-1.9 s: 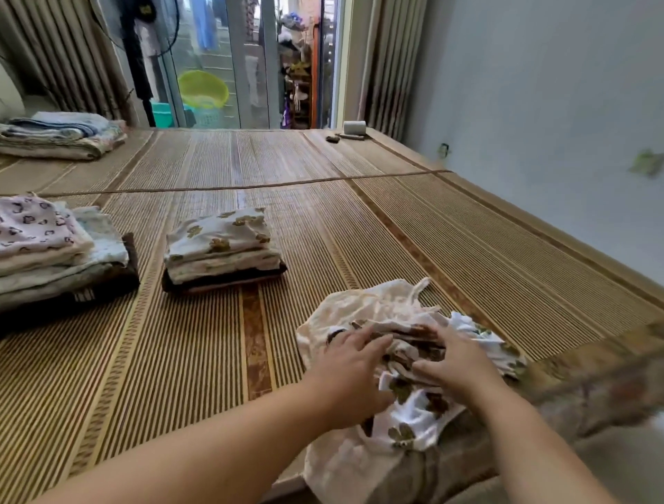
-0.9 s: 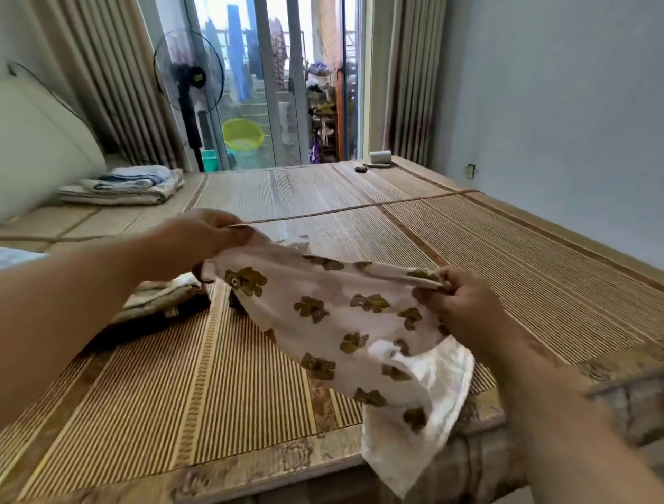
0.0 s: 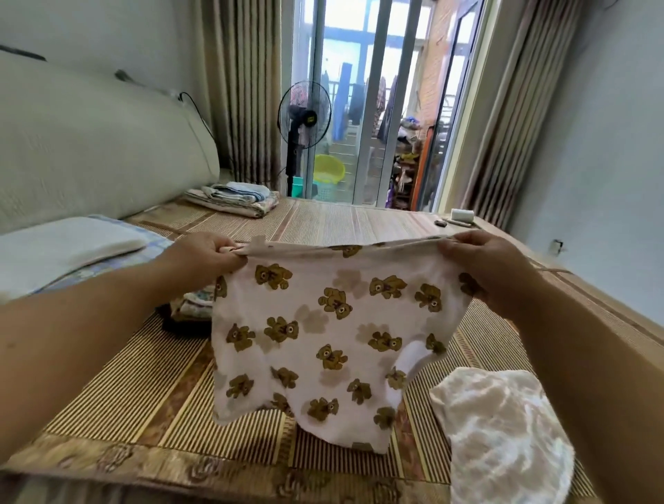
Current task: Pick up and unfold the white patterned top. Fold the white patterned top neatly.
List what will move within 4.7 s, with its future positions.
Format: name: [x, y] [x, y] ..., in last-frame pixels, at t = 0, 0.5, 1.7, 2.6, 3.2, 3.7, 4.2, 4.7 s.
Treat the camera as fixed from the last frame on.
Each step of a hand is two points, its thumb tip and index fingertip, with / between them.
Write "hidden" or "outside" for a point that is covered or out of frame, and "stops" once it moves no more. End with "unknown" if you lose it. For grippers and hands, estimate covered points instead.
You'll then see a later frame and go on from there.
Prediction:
white teddy-bear print top: [332, 338] [368, 344] [327, 437] [354, 332] [309, 390] [304, 411] [306, 426] [308, 433]
left hand: [250, 256]/[245, 260] [378, 378]/[363, 377] [277, 437]/[286, 436] [248, 211]/[258, 222] [247, 300]/[266, 304] [268, 346]/[257, 337] [200, 372]/[194, 381] [209, 373]/[208, 370]
right hand: [438, 243]/[439, 244] [391, 232]/[392, 217] [385, 414]/[377, 426] [461, 203]/[465, 216] [366, 299]/[369, 305] [364, 340]/[376, 350] [415, 371]/[410, 379] [404, 385]/[410, 388]

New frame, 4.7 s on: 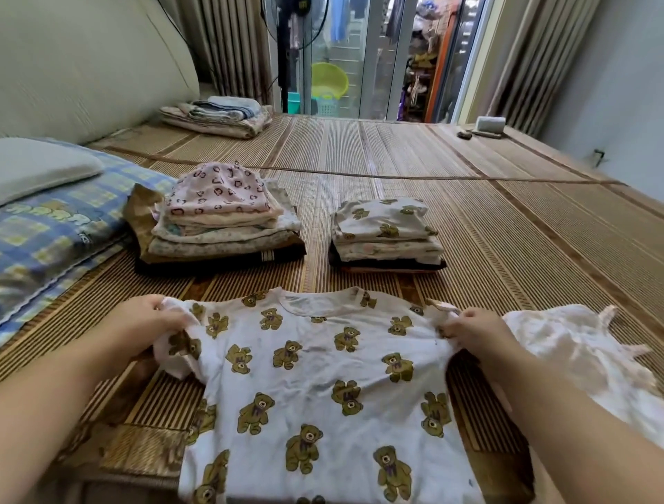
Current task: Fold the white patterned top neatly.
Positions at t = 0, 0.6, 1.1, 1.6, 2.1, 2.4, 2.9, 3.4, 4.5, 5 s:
white teddy-bear print top: [322, 395] [324, 395] [334, 396] [332, 395] [337, 335] [335, 294] [327, 325] [347, 359] [347, 358] [349, 342]
left hand: [190, 327]/[189, 323] [248, 304]/[248, 299] [293, 294]/[295, 296] [282, 311]/[261, 321] [269, 230]/[265, 221] [270, 244]/[277, 212] [272, 332]/[283, 319] [325, 436]/[336, 407] [298, 313]/[306, 309] [317, 315]/[304, 309]
right hand: [440, 329]/[448, 333] [450, 295]/[464, 314] [427, 296]/[422, 292] [383, 313]/[408, 313] [409, 227]/[411, 211] [413, 243]/[412, 214] [368, 318]/[375, 300] [392, 336]/[386, 298] [395, 321]/[396, 330] [378, 322]/[385, 324]

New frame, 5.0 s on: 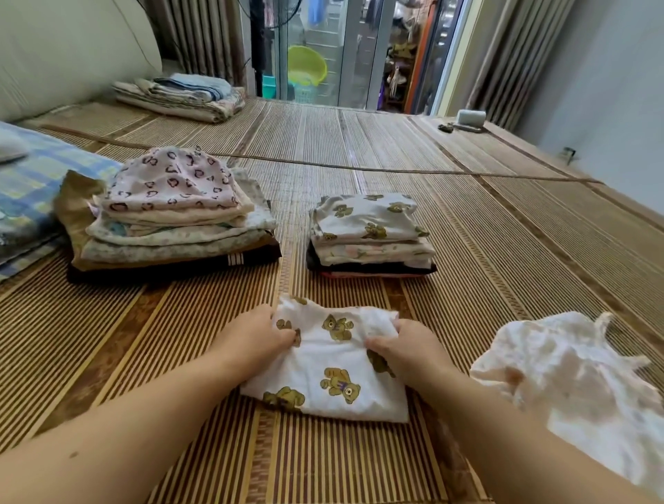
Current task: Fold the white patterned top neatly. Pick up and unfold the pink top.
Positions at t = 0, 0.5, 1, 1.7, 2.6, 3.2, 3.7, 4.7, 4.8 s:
white teddy-bear print top: [332, 362] [353, 330] [374, 208] stops
pale pink strappy top: [576, 390] [576, 390] [576, 390] [576, 390] outside outside outside hidden hidden
left hand: [294, 331]/[279, 322] [307, 337]/[315, 277] [345, 197]/[339, 171] [454, 304]/[444, 248] outside [653, 377]/[623, 368] outside [492, 220]/[387, 268] unknown
right hand: [365, 338]/[373, 339] [404, 335]/[393, 278] [410, 197]/[401, 170] [449, 246]/[476, 211] [633, 408]/[657, 428] outside outside unknown

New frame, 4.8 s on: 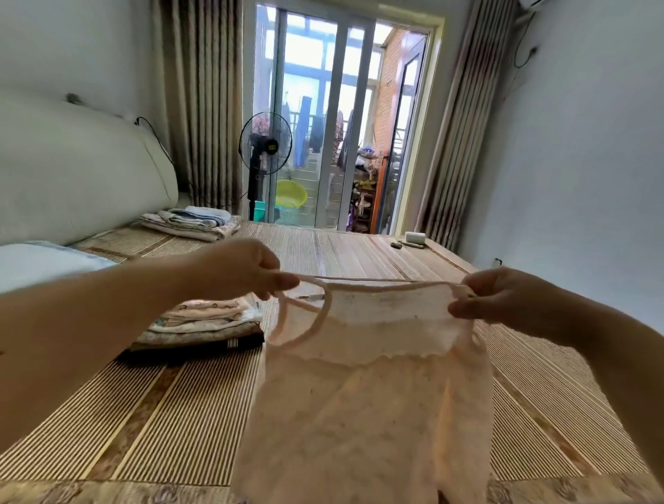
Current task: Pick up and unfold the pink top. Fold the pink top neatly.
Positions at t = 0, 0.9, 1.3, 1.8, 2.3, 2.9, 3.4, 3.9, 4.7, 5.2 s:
pale pink strappy top: [368, 390] [333, 319] [334, 305] [318, 447] [313, 419] [301, 417] [312, 427] [315, 430] [316, 405] [306, 420]
left hand: [299, 284]/[277, 297] [287, 179]/[267, 190] [270, 254]/[257, 260] [253, 457]/[239, 467] [278, 360]/[269, 366] [266, 465]/[275, 411] [250, 485]/[276, 446] [246, 468]/[243, 479] [290, 455]/[310, 408] [258, 434]/[251, 444]
right hand: [447, 304]/[450, 317] [432, 211]/[438, 212] [423, 262]/[425, 265] [412, 444]/[415, 447] [355, 356]/[357, 361] [314, 427]/[320, 397] outside/[301, 465] [330, 495]/[310, 485] [345, 421]/[341, 394] [357, 434]/[361, 441]

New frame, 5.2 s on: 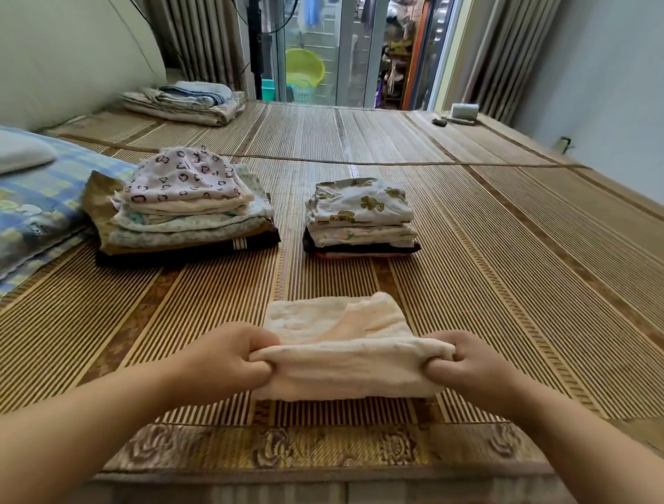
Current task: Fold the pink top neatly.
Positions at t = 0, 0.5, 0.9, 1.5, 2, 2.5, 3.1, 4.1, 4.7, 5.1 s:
white teddy-bear print top: [360, 203] [360, 203] [360, 203] [360, 203] [360, 203] [360, 203] [360, 203] [399, 130] outside outside
pale pink strappy top: [342, 351] [337, 333] [339, 324] [362, 207] [367, 203] [360, 215] [360, 215] [415, 165] outside outside
small stack of folded clothes: [361, 237] [361, 237] [361, 237] [361, 237] [361, 237] [361, 237] [361, 237] [423, 181] outside outside
left hand: [275, 368]/[266, 382] [298, 323]/[287, 316] [309, 321]/[279, 274] [335, 228]/[328, 181] [370, 196]/[360, 168] [372, 218]/[357, 198] [371, 162]/[335, 157] [399, 158]/[376, 191] outside/[651, 174] outside/[640, 230]
right hand: [418, 370]/[425, 380] [367, 306]/[397, 299] [370, 306]/[409, 280] [402, 199]/[398, 167] [374, 178]/[366, 176] [353, 212]/[368, 198] [396, 148]/[415, 159] [431, 167]/[425, 183] outside outside

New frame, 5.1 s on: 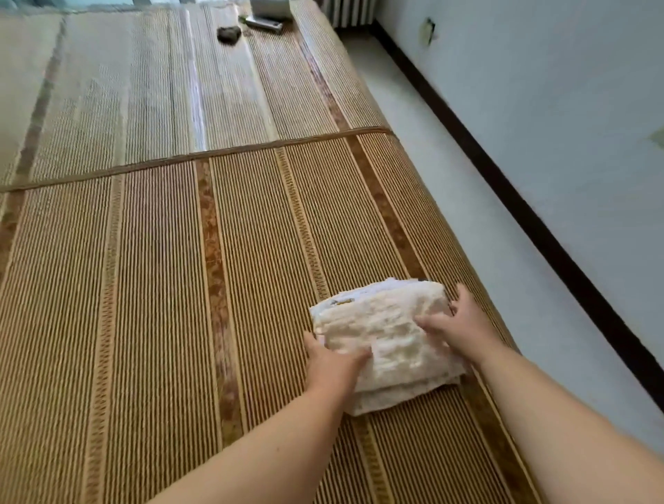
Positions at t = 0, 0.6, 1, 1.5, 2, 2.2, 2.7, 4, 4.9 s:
small stack of folded clothes: [399, 391] [385, 374] stops
large clothes stack topped with pink leopard print: outside outside outside outside outside outside outside outside [221, 394]
left hand: [369, 343]/[312, 329] [354, 353]/[351, 293] outside unknown
right hand: [404, 318]/[446, 285] [398, 325]/[388, 273] [62, 444]/[24, 319] unknown

